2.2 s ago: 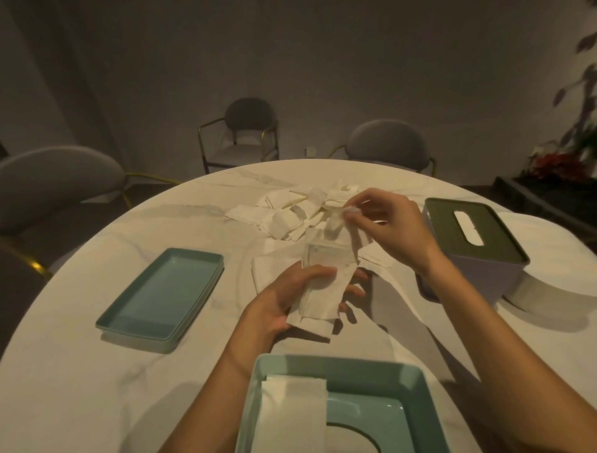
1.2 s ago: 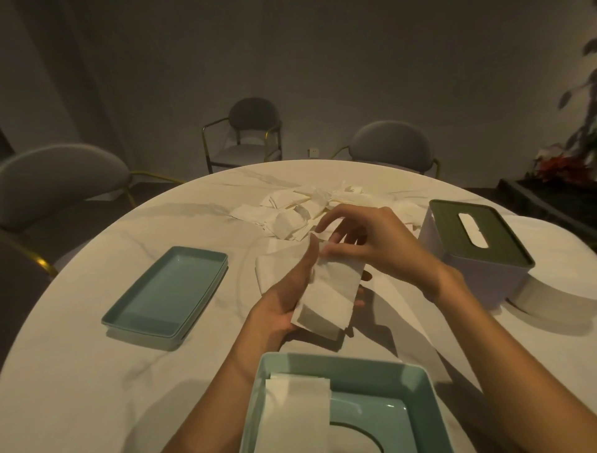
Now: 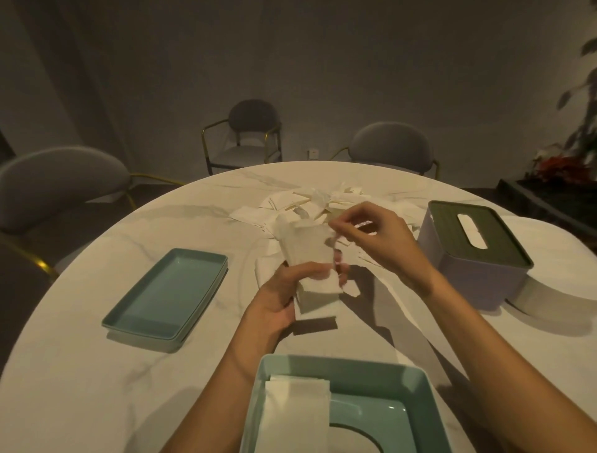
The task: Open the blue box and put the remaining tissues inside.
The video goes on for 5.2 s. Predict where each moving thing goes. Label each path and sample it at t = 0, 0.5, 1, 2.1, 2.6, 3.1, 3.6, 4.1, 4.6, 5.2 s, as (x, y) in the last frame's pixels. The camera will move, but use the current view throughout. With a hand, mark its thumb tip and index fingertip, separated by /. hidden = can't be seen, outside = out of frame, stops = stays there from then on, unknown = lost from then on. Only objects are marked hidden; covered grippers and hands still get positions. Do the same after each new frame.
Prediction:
stack of white tissues: (313, 269) (278, 258) (304, 268) (318, 282) (244, 254) (223, 250) (244, 251) (282, 265) (266, 249) (263, 246)
folded white tissue: hidden (312, 279) (332, 275) (327, 256) hidden hidden hidden hidden hidden hidden
white tissue sheet: (268, 270) (268, 270) (268, 270) (268, 270) (268, 270) (260, 270) (285, 264) (291, 249) (301, 256) (308, 250)
left hand: (335, 272)/(342, 256) (291, 244)/(291, 223) (314, 241)/(328, 248) (320, 248)/(339, 253) (260, 233)/(263, 216) (233, 229)/(236, 218) (257, 225)/(263, 219) (279, 225)/(300, 226) (294, 243)/(288, 227) (291, 237)/(287, 219)
right hand: (332, 223)/(336, 221) (322, 280)/(323, 277) (333, 245)/(324, 237) (332, 224)/(326, 226) (302, 261)/(306, 250) (270, 289)/(261, 261) (293, 243)/(297, 235) (297, 219)/(298, 225) (305, 219)/(307, 221) (315, 223)/(317, 220)

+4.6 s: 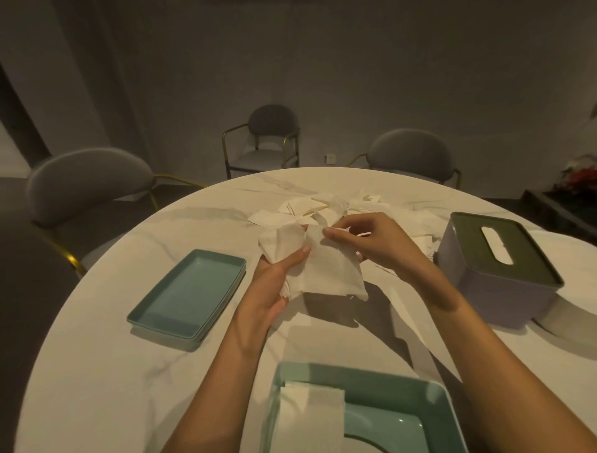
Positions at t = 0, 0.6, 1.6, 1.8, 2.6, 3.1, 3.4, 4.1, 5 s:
stack of white tissues: (285, 254) (283, 252) (303, 256) (302, 254) (288, 247) (298, 247) (292, 252) (293, 259) (272, 265)
white tissue sheet: (328, 266) (335, 261) (360, 286) (355, 284) (335, 259) (339, 268) (342, 245) (342, 263) hidden
left hand: (312, 250)/(307, 234) (310, 243)/(307, 226) (333, 276)/(338, 239) (331, 272)/(334, 241) (316, 254)/(309, 236) (327, 249)/(325, 243) (325, 248)/(318, 249) (306, 240)/(311, 239) (290, 257)/(295, 235)
right hand: (325, 227)/(326, 228) (335, 231)/(337, 228) (347, 263)/(334, 232) (357, 270)/(344, 238) (358, 226)/(352, 221) (351, 227)/(354, 234) (351, 208)/(357, 194) (341, 236)/(335, 231) (320, 284)/(338, 258)

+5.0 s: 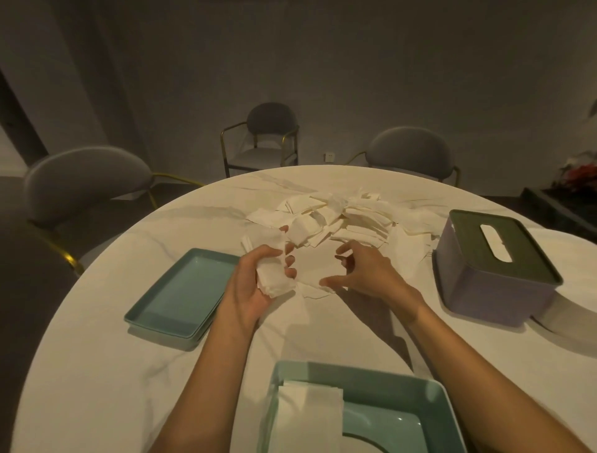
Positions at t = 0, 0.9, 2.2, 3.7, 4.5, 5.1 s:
stack of white tissues: (271, 263) (314, 276) (275, 268) (278, 250) (271, 248) (284, 259)
small bunch of white tissues: (306, 227) hidden (303, 216) (338, 269) (339, 246) (328, 256)
left hand: (288, 255)/(293, 234) (305, 226)/(349, 255) (289, 256)/(291, 248) (306, 243)/(294, 230) (295, 237)/(277, 225) (294, 235)/(304, 228)
right hand: (318, 282)/(336, 257) (315, 247)/(313, 230) (317, 212)/(312, 205) (300, 249)/(311, 245) (324, 232)/(329, 224) (311, 235)/(314, 236)

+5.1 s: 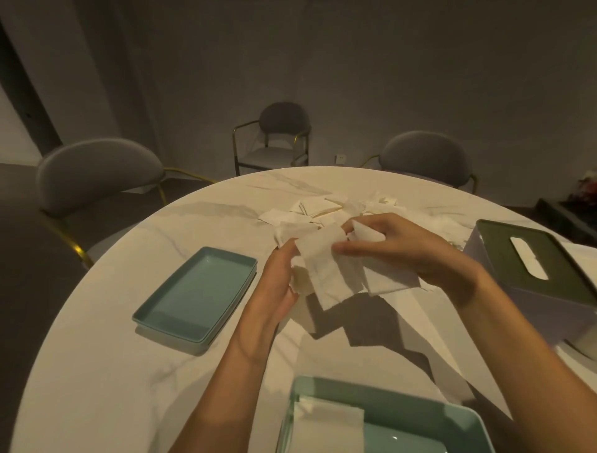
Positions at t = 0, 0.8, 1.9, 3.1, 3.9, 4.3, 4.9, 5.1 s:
stack of white tissues: (300, 263) (317, 269) (318, 274) (315, 277) (302, 264) (320, 279) (326, 286) (332, 286)
small bunch of white tissues: (350, 263) (361, 258) (328, 244) (337, 244) (380, 252) (377, 252) stops
left hand: (312, 239)/(322, 232) (346, 266)/(341, 243) (294, 227)/(336, 239) (293, 220)/(340, 234) (291, 254)/(302, 251) (315, 256)/(338, 272) (348, 274)/(354, 280) (347, 264)/(360, 277)
right hand: (335, 240)/(334, 241) (342, 229)/(342, 232) (339, 236)/(345, 234) (342, 231)/(350, 219) (343, 247)/(339, 226) (342, 233)/(339, 230) (330, 248)/(335, 234) (336, 242)/(348, 236)

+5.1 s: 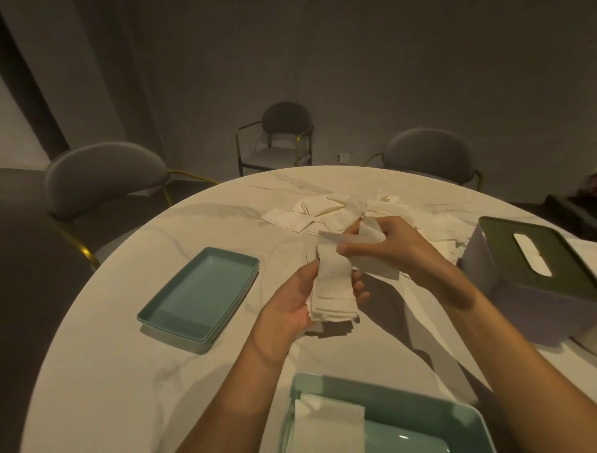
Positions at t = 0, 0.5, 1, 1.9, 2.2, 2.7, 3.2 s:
stack of white tissues: (333, 285) (332, 280) (322, 282) (297, 269) (301, 272) (322, 281) (323, 282)
small bunch of white tissues: (375, 250) (376, 259) (348, 268) hidden hidden hidden hidden
few folded white tissues: (338, 221) (338, 221) (329, 222) (317, 223) (336, 203) (313, 241) (335, 228)
left hand: (347, 263)/(361, 276) (330, 238)/(356, 249) (341, 253)/(350, 254) (299, 232)/(308, 241) (303, 237)/(308, 245) (311, 242)/(338, 255) (325, 249)/(338, 256)
right hand: (336, 241)/(348, 234) (335, 248)/(347, 246) (342, 245)/(329, 233) (330, 222)/(322, 219) (345, 190)/(343, 179) (326, 229)/(323, 230) (357, 211)/(344, 204)

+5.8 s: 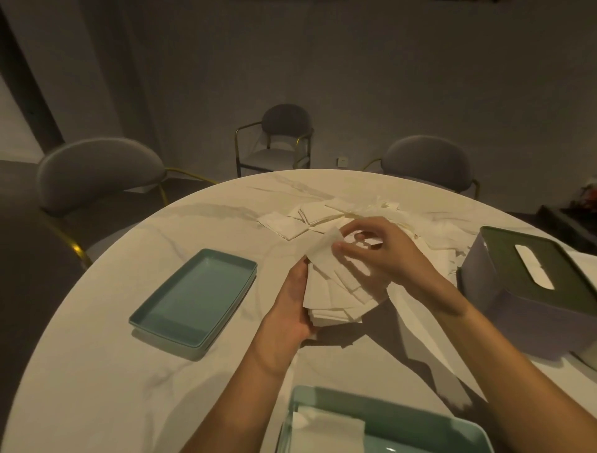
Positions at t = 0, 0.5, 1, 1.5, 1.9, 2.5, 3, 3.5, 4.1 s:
stack of white tissues: (336, 288) (328, 283) (320, 278) (322, 285) (330, 287) (317, 277) (312, 272) (311, 278) (336, 287)
few folded white tissues: (340, 260) (360, 216) (363, 259) (350, 249) (362, 288) (353, 281) (343, 291) (349, 294) (376, 258)
right hand: (333, 240)/(339, 234) (374, 194)/(370, 190) (353, 240)/(345, 242) (358, 223)/(351, 216) (336, 273)/(335, 261) (341, 240)/(346, 245) (340, 259)/(352, 254) (355, 261)/(353, 263) (355, 234)/(355, 231)

